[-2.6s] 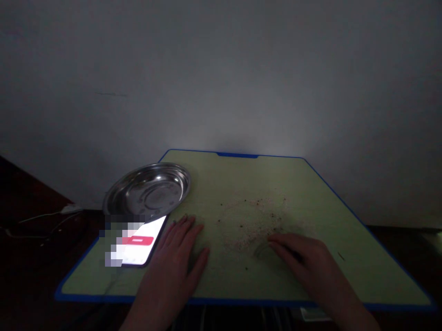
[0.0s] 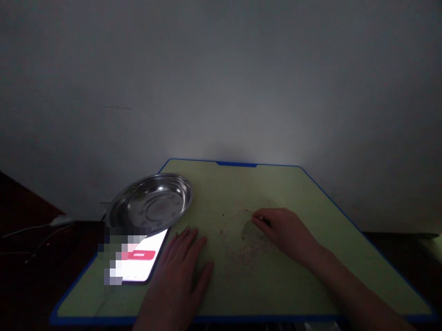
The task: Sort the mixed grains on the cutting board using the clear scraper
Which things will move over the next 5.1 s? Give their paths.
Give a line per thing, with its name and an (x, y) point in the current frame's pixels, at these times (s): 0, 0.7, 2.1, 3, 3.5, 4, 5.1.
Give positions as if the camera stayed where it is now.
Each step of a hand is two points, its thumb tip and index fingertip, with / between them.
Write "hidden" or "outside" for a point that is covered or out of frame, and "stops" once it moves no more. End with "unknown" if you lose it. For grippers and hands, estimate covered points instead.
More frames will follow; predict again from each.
clear plastic protractor scraper: (256, 231) (208, 268) (326, 280) (297, 220) (309, 234) (278, 219) (254, 218)
pile of mixed grains: (256, 239) (260, 232) (272, 221) (269, 216) (268, 215) (262, 217) (256, 219)
left hand: (206, 263)/(205, 240) (183, 254)/(190, 233) (187, 256)/(188, 232) (188, 257)/(189, 234) unknown
right hand: (255, 220)/(253, 225) (214, 270)/(212, 271) (325, 274)/(326, 283) (298, 217)/(296, 220) (307, 237)/(304, 232) (272, 218)/(272, 213) (257, 214)/(251, 220)

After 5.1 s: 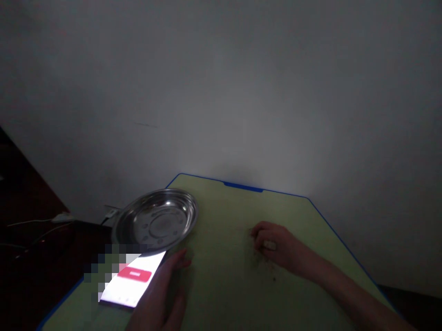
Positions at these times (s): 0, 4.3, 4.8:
clear plastic protractor scraper: (258, 251) (254, 269) (271, 249)
pile of mixed grains: (260, 251) (257, 273) (260, 268)
right hand: (261, 246)/(254, 253) (260, 266)/(250, 262) (276, 245)/(267, 246)

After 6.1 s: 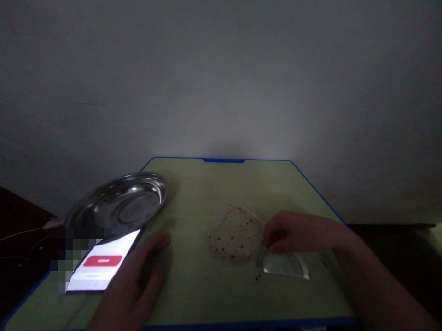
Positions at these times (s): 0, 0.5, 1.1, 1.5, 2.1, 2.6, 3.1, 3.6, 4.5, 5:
clear plastic protractor scraper: (285, 265) (290, 274) (270, 295) (261, 301) (265, 291) (253, 244) (240, 236) (231, 249) (230, 257) (237, 265)
pile of mixed grains: (237, 234) (237, 234) (237, 234) (237, 234) (237, 234) (234, 232) (231, 235) (228, 242) stops
right hand: (276, 251)/(269, 256) (282, 260)/(279, 266) (267, 278)/(264, 284) (260, 288)/(259, 296) (267, 278)/(265, 288) (255, 237)/(251, 242) (242, 228)/(241, 235) (235, 241)/(233, 250) (233, 244)/(231, 253) (238, 254)/(237, 264)

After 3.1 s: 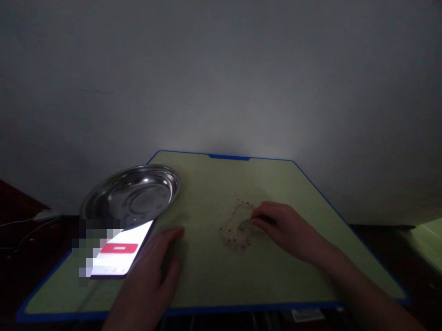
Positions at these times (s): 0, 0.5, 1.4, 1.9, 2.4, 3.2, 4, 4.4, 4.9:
clear plastic protractor scraper: (251, 227) (244, 238) (243, 246) (250, 252) (267, 253) (273, 267) (273, 268) (271, 267) (269, 259)
pile of mixed grains: (242, 226) (240, 233) (240, 233) (241, 235) (243, 235) stops
right hand: (254, 219)/(253, 226) (248, 231)/(246, 239) (246, 234)/(243, 242) (252, 242)/(251, 251) (268, 243)/(266, 252) (273, 255)/(272, 266) (273, 257)/(271, 268) (272, 256)/(271, 268) (270, 251)/(267, 263)

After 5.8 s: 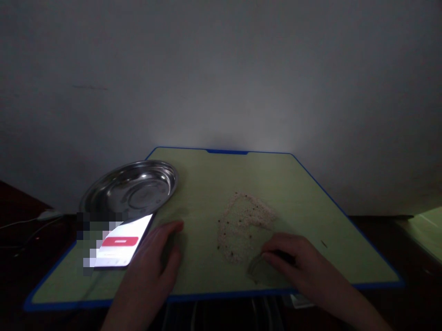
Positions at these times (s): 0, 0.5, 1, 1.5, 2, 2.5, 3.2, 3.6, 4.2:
clear plastic protractor scraper: (264, 268) (259, 265) (245, 249) (242, 258) (248, 257) (247, 260) (245, 267) stops
right hand: (264, 254)/(263, 266) (258, 256)/(255, 265) (248, 238)/(245, 247) (244, 244)/(245, 258) (252, 248)/(247, 257) (250, 249)/(245, 261) (249, 255)/(242, 264) (247, 252)/(241, 266) (244, 252)/(237, 263)

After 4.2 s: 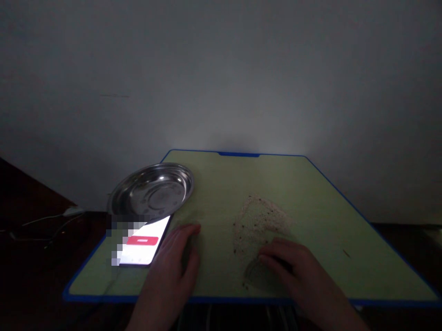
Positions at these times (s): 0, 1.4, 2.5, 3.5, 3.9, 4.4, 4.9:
clear plastic protractor scraper: (260, 271) (257, 284) (248, 245) (249, 249) (246, 260) (245, 282) (259, 275)
right hand: (261, 256)/(255, 266) (259, 270)/(251, 280) (252, 235)/(248, 243) (252, 238)/(248, 246) (247, 248)/(245, 261) (243, 266)/(244, 281) (258, 261)/(260, 276)

